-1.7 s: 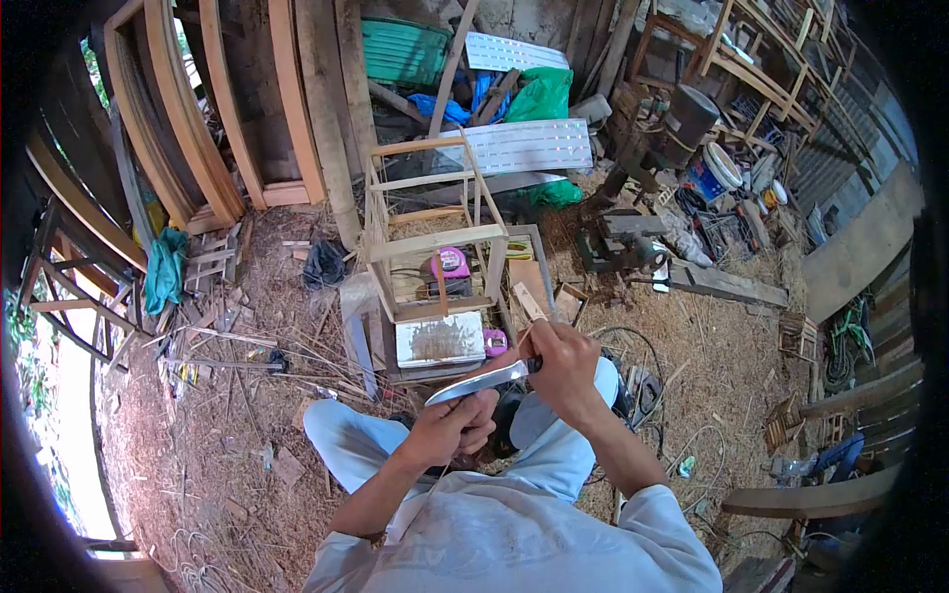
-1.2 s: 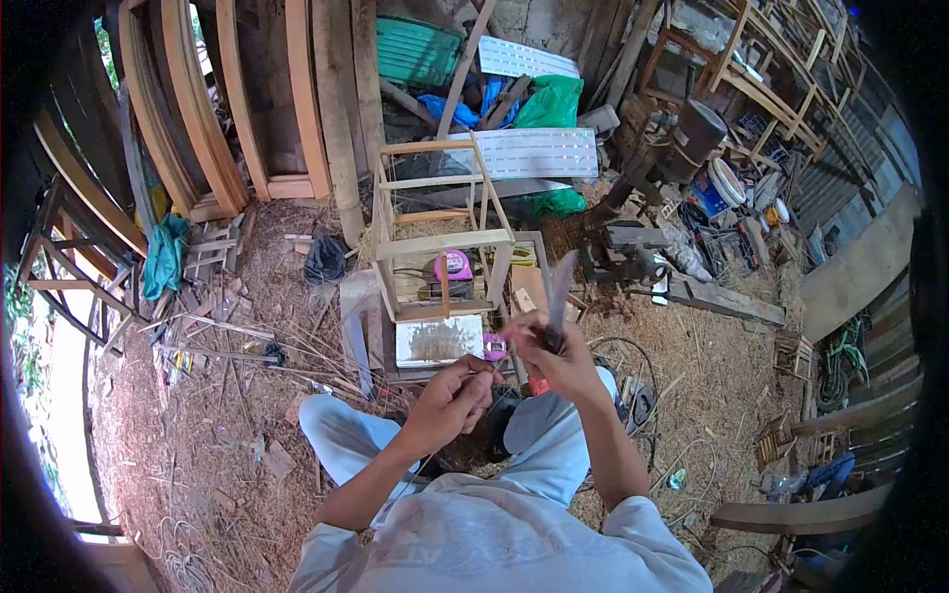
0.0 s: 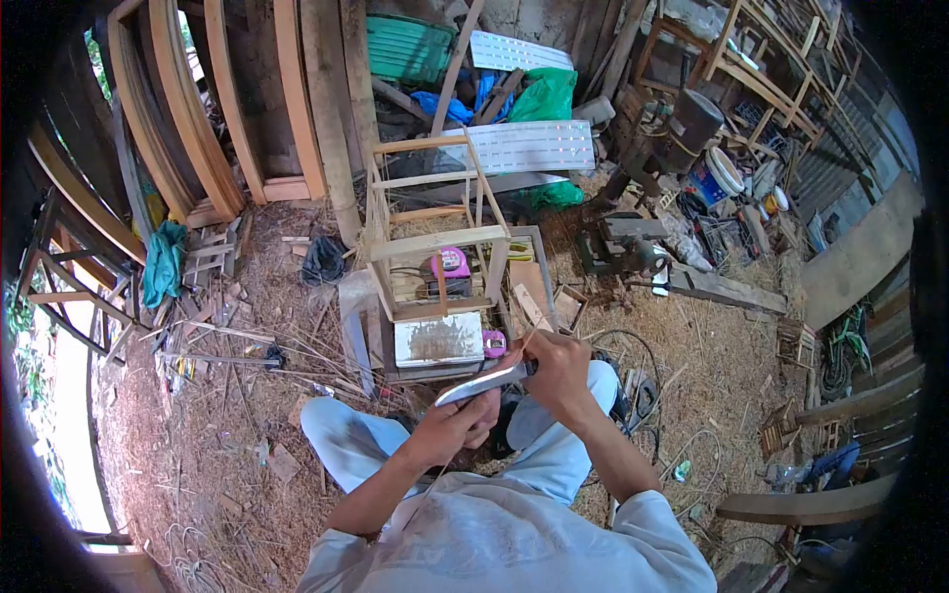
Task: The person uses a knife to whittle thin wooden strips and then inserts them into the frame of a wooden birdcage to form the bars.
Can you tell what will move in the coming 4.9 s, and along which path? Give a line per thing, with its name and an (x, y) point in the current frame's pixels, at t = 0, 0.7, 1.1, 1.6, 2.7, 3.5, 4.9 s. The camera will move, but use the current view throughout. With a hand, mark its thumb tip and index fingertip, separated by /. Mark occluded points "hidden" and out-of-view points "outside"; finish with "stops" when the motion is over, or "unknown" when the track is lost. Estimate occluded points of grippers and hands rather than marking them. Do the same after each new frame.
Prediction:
black-handled knife: (507, 375) (502, 372) (510, 370) (584, 287) (550, 369) (505, 365) (624, 303)
thin wooden strip: (482, 406) (475, 410) (474, 415) (451, 426) (467, 393) (472, 370) (435, 378)
left hand: (492, 391)/(512, 383) (483, 387)/(498, 357) (485, 384)/(496, 350) (473, 386)/(495, 369) (450, 399)/(456, 401) (466, 368)/(471, 361) (415, 377)/(421, 372)
right hand: (519, 358)/(519, 349) (515, 359)/(518, 350) (530, 354)/(533, 349) (568, 295)/(568, 302) (541, 357)/(518, 365) (507, 350)/(483, 334) (629, 289)/(609, 296)

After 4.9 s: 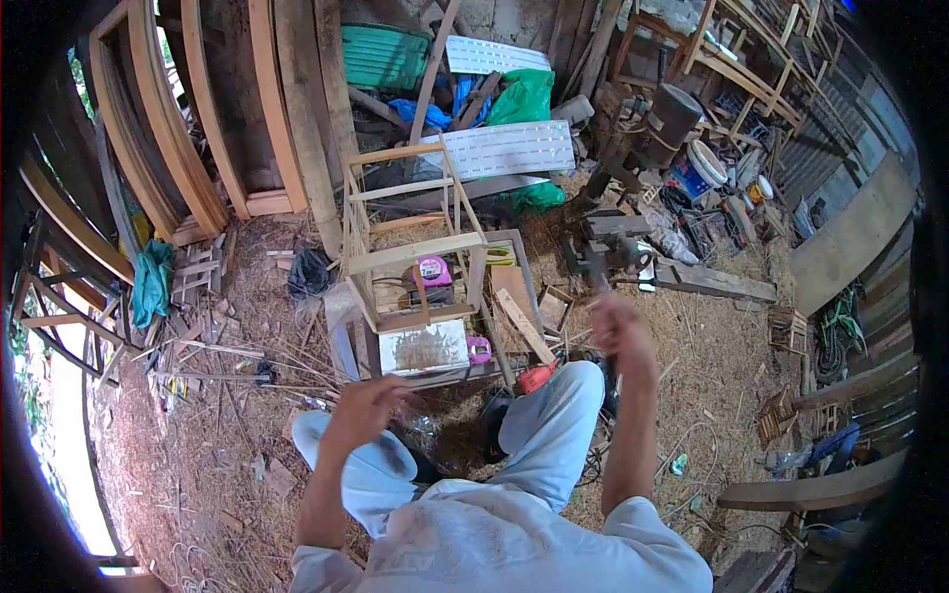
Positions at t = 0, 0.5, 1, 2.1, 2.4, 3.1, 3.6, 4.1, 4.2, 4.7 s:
black-handled knife: (605, 304) (550, 335) (557, 337) (630, 297) (534, 325) (460, 405) (467, 407) (467, 419) (476, 414) (534, 383)
thin wooden strip: (418, 388) (423, 378) (403, 372) (349, 378) (403, 380) (416, 419) (435, 423) (451, 430) (452, 428) (425, 422)
left hand: (398, 388)/(404, 383) (406, 384)/(414, 379) (391, 371)/(394, 365) (349, 372)/(355, 365) (395, 385)/(396, 380) (418, 416)/(424, 408) (429, 434)/(434, 429) (441, 437)/(449, 437) (443, 438)/(451, 439) (418, 434)/(420, 434)
right hand: (610, 289)/(590, 298) (550, 315)/(525, 326) (557, 315)/(535, 309) (630, 278)/(605, 280) (531, 311)/(508, 315) (450, 381)/(437, 393) (454, 386)/(441, 393) (456, 411)/(450, 427) (464, 404)/(458, 418) (521, 367)/(510, 369)

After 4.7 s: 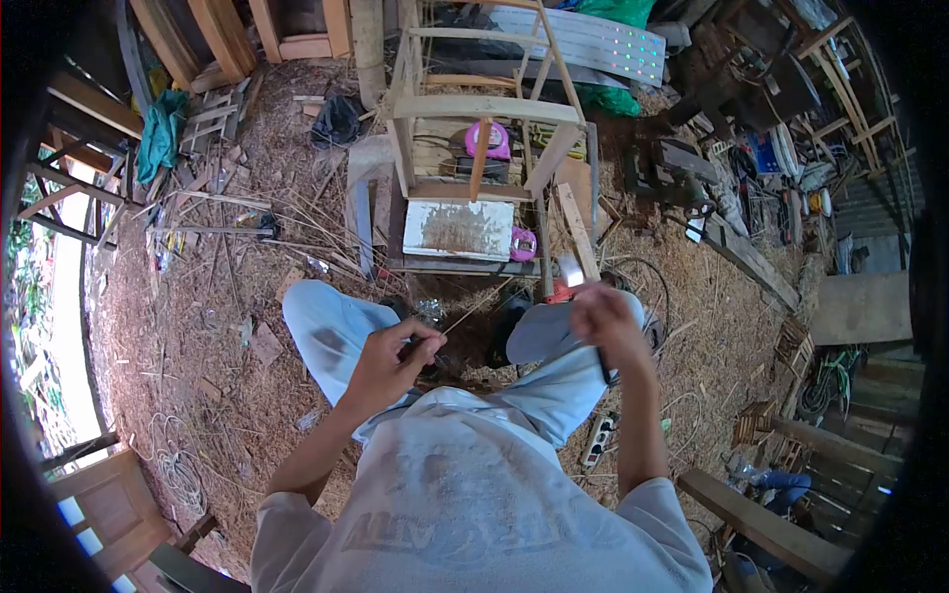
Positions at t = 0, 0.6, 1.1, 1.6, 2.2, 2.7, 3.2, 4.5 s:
black-handled knife: (587, 311) (539, 325) (514, 318) (533, 307) (566, 290) (533, 304) (536, 297) (551, 286)
thin wooden strip: (449, 328) (477, 343) (471, 318) (447, 295) (448, 309) (463, 306) (462, 280) (447, 299)
left hand: (437, 342)/(439, 340) (463, 351)/(462, 351) (457, 329)/(456, 323) (435, 307)/(432, 301) (427, 317)/(427, 312) (438, 314)/(453, 304) (435, 293)/(451, 278) (434, 311)/(432, 301)
right hand: (580, 288)/(564, 285) (530, 298)/(516, 307) (505, 292)/(487, 302) (537, 276)/(508, 285) (565, 251)/(543, 251) (524, 275)/(498, 279) (532, 267)/(509, 255) (555, 243)/(532, 253)

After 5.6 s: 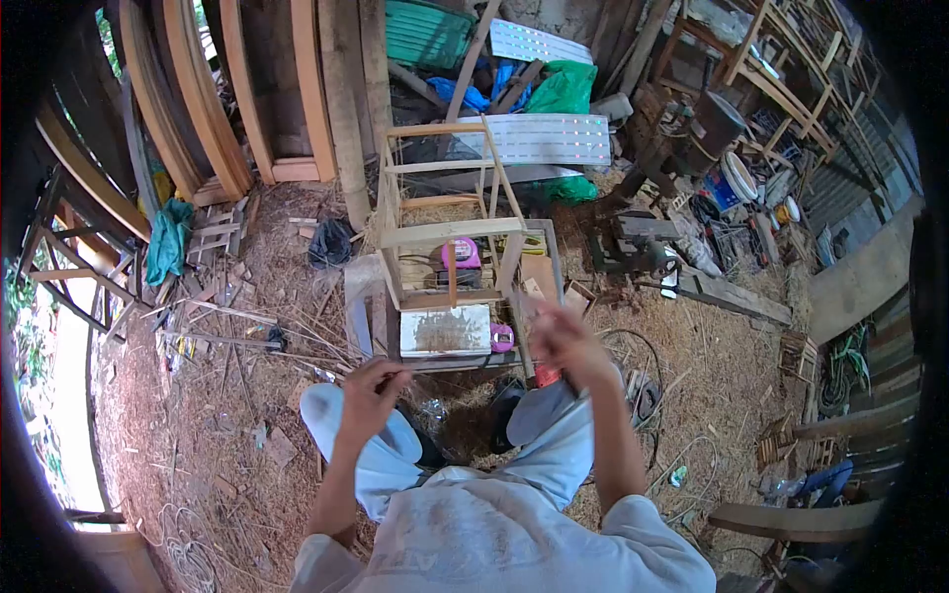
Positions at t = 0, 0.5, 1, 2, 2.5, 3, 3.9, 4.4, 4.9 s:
black-handled knife: (552, 338) (566, 336) (517, 355) (591, 330) (541, 339) (552, 330) (590, 323) (594, 317) (530, 346)
thin wooden strip: (415, 371) (419, 386) (442, 356) (411, 369) (428, 350) (430, 351) (406, 340) (408, 223) (436, 314)
left hand: (408, 374)/(406, 368) (399, 392)/(398, 387) (427, 363)/(430, 356) (390, 371)/(395, 368) (411, 347)/(417, 341) (413, 354)/(424, 346) (385, 353)/(400, 340) (391, 320)/(392, 315) (398, 295)/(404, 298)
right hand: (543, 312)/(527, 301) (561, 312)/(547, 323) (511, 330)/(494, 327) (590, 295)/(571, 305) (534, 313)/(513, 310) (545, 302)/(527, 311) (586, 294)/(565, 300) (580, 294)/(573, 301) (519, 344)/(518, 338)

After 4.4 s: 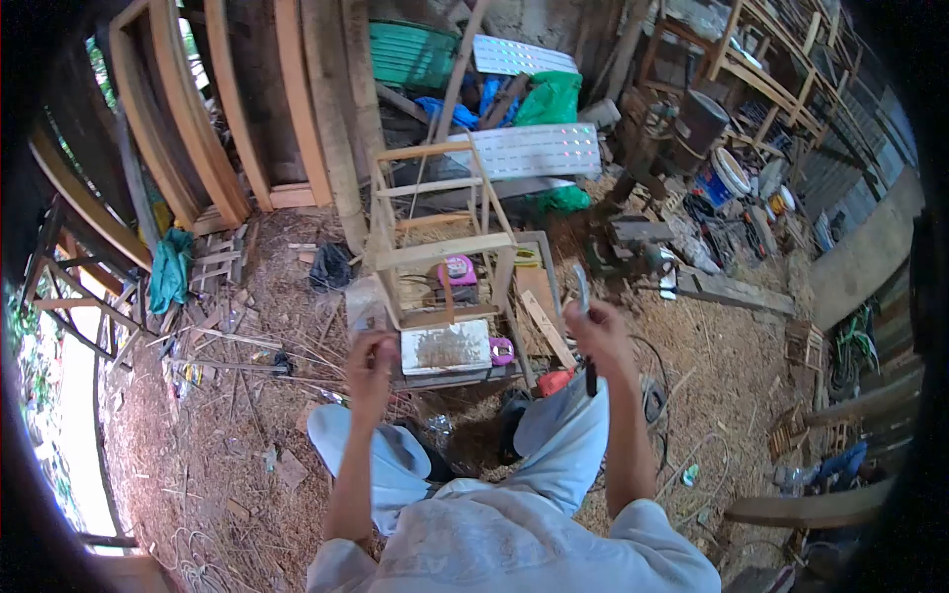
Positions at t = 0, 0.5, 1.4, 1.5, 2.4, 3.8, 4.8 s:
black-handled knife: (587, 325) (527, 356) (518, 321) (529, 321) (514, 369) (542, 362) (531, 379)
thin wooden strip: (400, 245) (432, 331) (447, 323) (512, 320) (548, 350) (566, 313) (560, 352)
left hand: (390, 339)/(390, 335) (395, 315)/(401, 318) (361, 317)/(371, 311) (357, 320)/(354, 312) (482, 365)/(484, 355) (475, 377)/(477, 373) (480, 377)/(482, 373)
right hand: (571, 303)/(566, 311) (515, 356)/(514, 350) (498, 323)/(497, 318) (507, 322)/(505, 318) (509, 347)/(488, 321) (544, 344)/(523, 322) (526, 358)/(522, 375)

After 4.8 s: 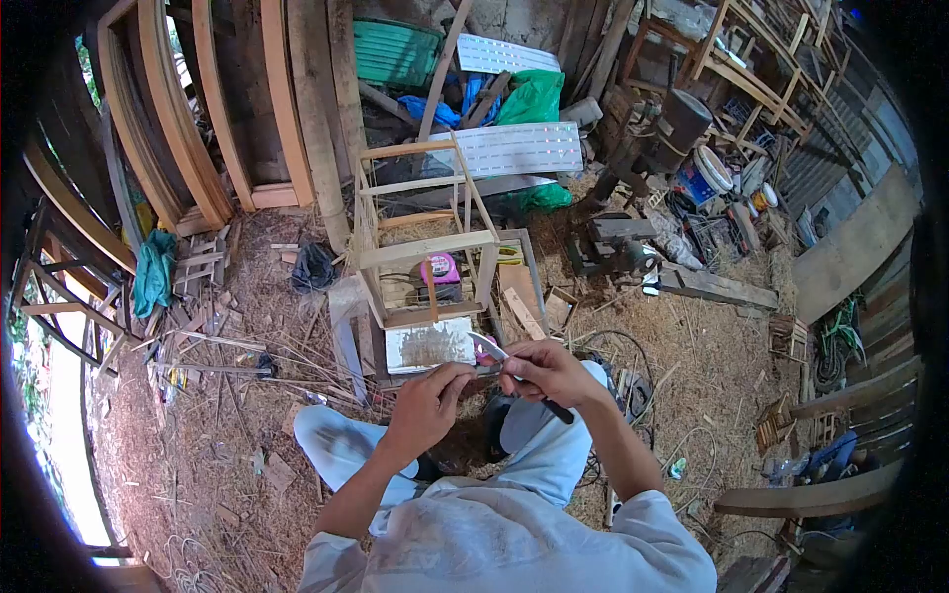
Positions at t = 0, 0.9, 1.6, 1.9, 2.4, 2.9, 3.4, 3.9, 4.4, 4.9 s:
black-handled knife: (517, 375) (516, 369) (567, 328) (505, 380) (503, 383) (514, 378) (521, 391) (499, 390) (529, 376) (580, 350)
thin wooden strip: (546, 347) (553, 321) (519, 345) (534, 347) (553, 340) (566, 322) (569, 317) (560, 318) (553, 319) (554, 328)
left hand: (466, 374)/(468, 370) (465, 392)/(467, 387) (433, 393)/(437, 389) (452, 381)/(456, 376) (471, 395)/(471, 387) (481, 398)/(483, 392) (476, 392)/(481, 383) (470, 391)/(474, 382) (464, 394)/(468, 385) (468, 401)/(472, 395)
right hand: (512, 354)/(508, 371) (508, 359)/(494, 364) (566, 299)/(542, 301) (491, 351)/(480, 342) (491, 373)/(488, 390) (500, 370)/(498, 380) (512, 350)/(497, 364) (483, 367)/(472, 380) (511, 341)/(504, 353) (558, 312)/(553, 326)

